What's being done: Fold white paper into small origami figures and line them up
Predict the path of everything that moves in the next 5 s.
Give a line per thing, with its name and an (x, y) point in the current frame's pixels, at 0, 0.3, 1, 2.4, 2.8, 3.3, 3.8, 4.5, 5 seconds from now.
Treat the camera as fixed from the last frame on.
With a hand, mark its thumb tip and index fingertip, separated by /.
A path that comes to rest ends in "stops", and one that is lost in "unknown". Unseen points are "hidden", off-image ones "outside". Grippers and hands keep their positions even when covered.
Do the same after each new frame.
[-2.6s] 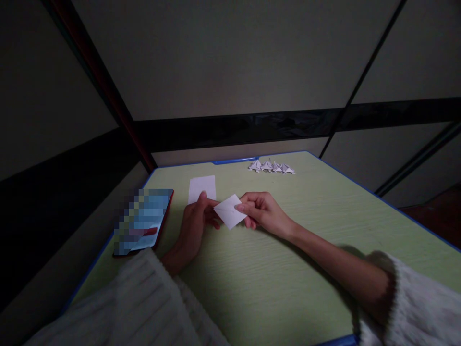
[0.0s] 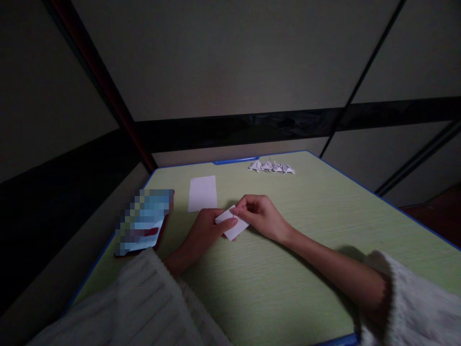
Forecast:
folded white origami paper: (232, 223) (231, 221) (229, 221) (225, 211) (234, 219) (229, 206) (229, 207) stops
left hand: (239, 219)/(237, 231) (237, 219)/(235, 231) (236, 218)/(234, 227) (231, 211)/(228, 217) (232, 218)/(230, 224) (234, 215)/(233, 217) (232, 211)/(237, 212) (234, 212)/(238, 211) (234, 211)/(235, 217)
right hand: (232, 211)/(238, 216) (233, 213)/(238, 215) (232, 211)/(238, 213) (228, 220)/(237, 220) (233, 206)/(238, 208) (237, 206)/(247, 194) (235, 209)/(246, 196) (235, 210)/(234, 209) (236, 218)/(233, 219)

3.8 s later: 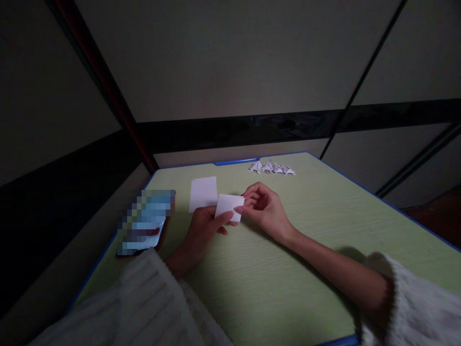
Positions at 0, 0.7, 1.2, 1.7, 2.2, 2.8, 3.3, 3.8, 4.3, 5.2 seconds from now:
folded white origami paper: (230, 209) (229, 210) (230, 212) (229, 213) (226, 210) (227, 211) (227, 213) (229, 213) (236, 224) (230, 209)
left hand: (234, 212)/(238, 213) (235, 213)/(239, 212) (235, 212)/(236, 219) (236, 212)/(239, 214) (234, 210)/(235, 215) (240, 216)/(238, 220) (239, 217)/(245, 222) (239, 221)/(240, 224) (247, 235)/(243, 234) (231, 212)/(229, 218)
right hand: (236, 210)/(247, 198) (236, 211)/(235, 210) (237, 220)/(234, 220) (237, 227)/(231, 227) (232, 216)/(240, 215) (232, 229)/(240, 223) (235, 216)/(242, 226) (239, 217)/(242, 225) (234, 225)/(234, 241) (238, 221)/(241, 202)

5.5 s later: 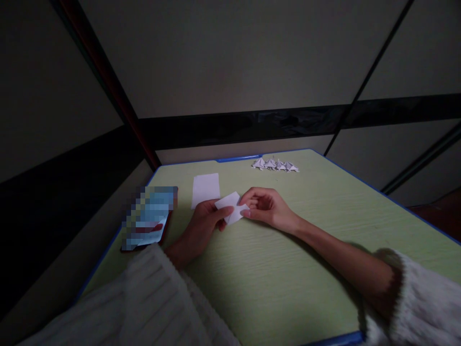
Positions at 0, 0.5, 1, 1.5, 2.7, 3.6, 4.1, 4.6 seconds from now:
folded white origami paper: (231, 208) (232, 214) (234, 217) (235, 217) (236, 218) (232, 217) (236, 222) (233, 220)
left hand: (235, 208)/(233, 213) (237, 211)/(234, 220) (237, 214)/(235, 224) (243, 220)/(242, 221) (242, 221)/(240, 224) (241, 215)/(239, 222) (244, 221)/(243, 227) (239, 216)/(238, 222)
right hand: (242, 215)/(242, 207) (241, 216)/(242, 215) (239, 211)/(244, 214) (244, 220)/(239, 212) (236, 205)/(241, 211) (236, 204)/(239, 209) (239, 209)/(243, 214) (235, 212)/(243, 217)

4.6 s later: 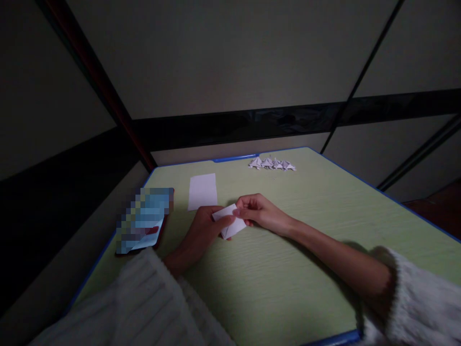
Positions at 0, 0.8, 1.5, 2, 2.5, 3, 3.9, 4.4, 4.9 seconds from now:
folded white origami paper: (229, 221) (235, 225) (228, 208) (230, 213) (231, 212) (231, 213) (230, 214) (228, 212) (225, 208)
left hand: (236, 217)/(235, 223) (242, 223)/(241, 229) (232, 210)/(233, 215) (235, 214)/(233, 224) (233, 210)/(236, 217) (233, 210)/(236, 217) (235, 212)/(235, 222) (232, 209)/(234, 219) (230, 205)/(232, 219)
right hand: (231, 213)/(240, 218) (233, 210)/(246, 219) (236, 211)/(241, 201) (233, 212)/(237, 209) (237, 213)/(237, 213) (241, 217)/(238, 216) (240, 211)/(239, 217) (243, 213)/(238, 215) (235, 210)/(240, 212)

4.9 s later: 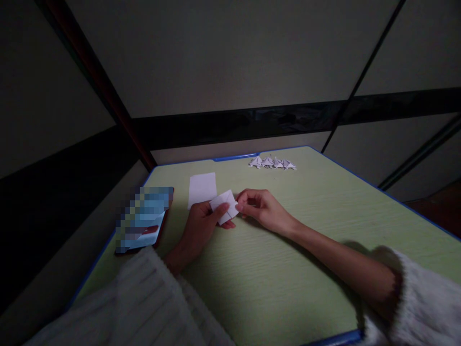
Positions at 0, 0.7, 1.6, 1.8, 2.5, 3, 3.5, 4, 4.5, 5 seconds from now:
folded white origami paper: (225, 207) (223, 211) (221, 208) (221, 207) (225, 214) (226, 217) (228, 214) (230, 218) (229, 227) (231, 213)
left hand: (230, 204)/(232, 218) (233, 208)/(234, 212) (230, 206)/(230, 216) (230, 205)/(231, 215) (234, 210)/(232, 222) (237, 213)/(235, 225) (236, 212)/(238, 218) (237, 218)/(240, 221) (235, 213)/(228, 222) (234, 208)/(232, 218)
right hand: (235, 209)/(240, 211) (232, 213)/(238, 215) (232, 216)/(235, 216) (233, 212)/(234, 217) (236, 211)/(238, 213) (237, 214)/(242, 220) (235, 211)/(244, 220) (235, 213)/(245, 227) (237, 229)/(246, 228) (235, 207)/(242, 208)

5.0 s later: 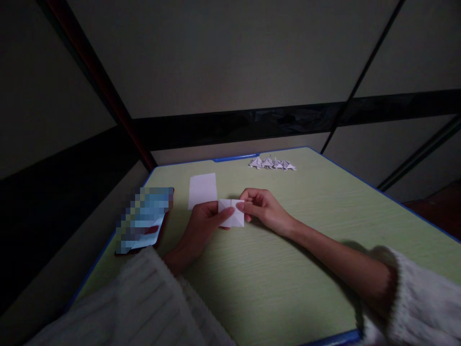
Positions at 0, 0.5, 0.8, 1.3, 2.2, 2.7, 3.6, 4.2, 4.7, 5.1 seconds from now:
folded white origami paper: (231, 213) (229, 211) (228, 211) (229, 212) (229, 213) (230, 213) (225, 207) (223, 208) (227, 216) (227, 213)
left hand: (234, 208)/(232, 218) (233, 208)/(236, 211) (233, 208)/(234, 212) (234, 209)/(235, 211) (234, 215)/(235, 217) (234, 214)/(236, 215) (232, 207)/(233, 216) (230, 208)/(230, 220) (236, 215)/(235, 229) (235, 212)/(235, 225)
right hand: (235, 207)/(242, 208) (235, 210)/(241, 202) (235, 210)/(240, 200) (234, 212)/(241, 203) (237, 213)/(237, 214) (238, 214)/(238, 215) (239, 206)/(241, 207) (237, 203)/(240, 205) (235, 213)/(247, 218) (237, 206)/(243, 216)

